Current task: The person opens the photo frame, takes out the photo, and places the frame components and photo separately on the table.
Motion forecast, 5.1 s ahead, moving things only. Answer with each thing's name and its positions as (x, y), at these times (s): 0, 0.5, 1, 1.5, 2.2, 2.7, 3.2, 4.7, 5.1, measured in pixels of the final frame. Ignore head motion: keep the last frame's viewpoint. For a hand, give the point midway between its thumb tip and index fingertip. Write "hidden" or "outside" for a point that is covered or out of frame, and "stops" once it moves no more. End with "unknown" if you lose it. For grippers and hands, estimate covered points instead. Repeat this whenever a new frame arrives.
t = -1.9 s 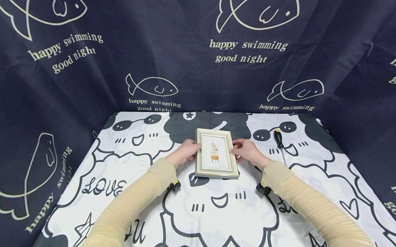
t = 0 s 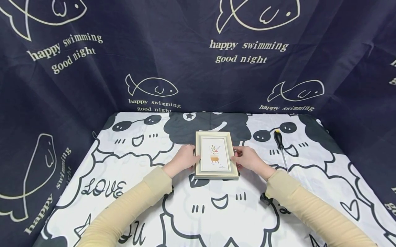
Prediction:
cream picture frame: (215, 154) (216, 153) (214, 151) (209, 148) (194, 142) (183, 142) (176, 141) (173, 143) (173, 143)
left hand: (202, 154) (201, 153) (200, 150) (194, 146) (179, 140) (169, 140) (162, 139) (159, 139) (171, 137)
right hand: (236, 153) (236, 153) (236, 151) (230, 147) (216, 140) (203, 141) (195, 141) (199, 139) (210, 140)

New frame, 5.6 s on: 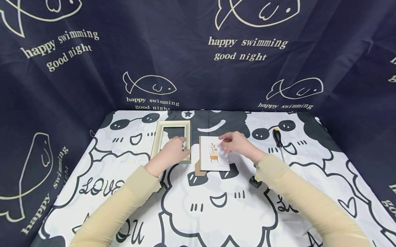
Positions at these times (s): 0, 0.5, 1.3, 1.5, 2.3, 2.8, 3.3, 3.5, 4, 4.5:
left hand: (191, 145) (204, 153) (209, 154) (209, 155) (207, 154) (209, 149) (209, 146) (210, 146) (210, 149) (207, 153)
right hand: (224, 142) (232, 150) (232, 151) (232, 150) (231, 151) (231, 150) (232, 150) (233, 149) stops

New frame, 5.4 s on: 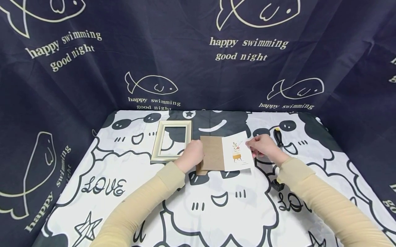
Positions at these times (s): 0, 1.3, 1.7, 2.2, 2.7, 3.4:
photo of an orange flower vase: (237, 151) (221, 137) (217, 140) (215, 141) (214, 142) hidden
left hand: (205, 153) (212, 136) (210, 136) (206, 138) (204, 139) unknown
right hand: (252, 146) (236, 133) (231, 137) (228, 140) (227, 141) unknown

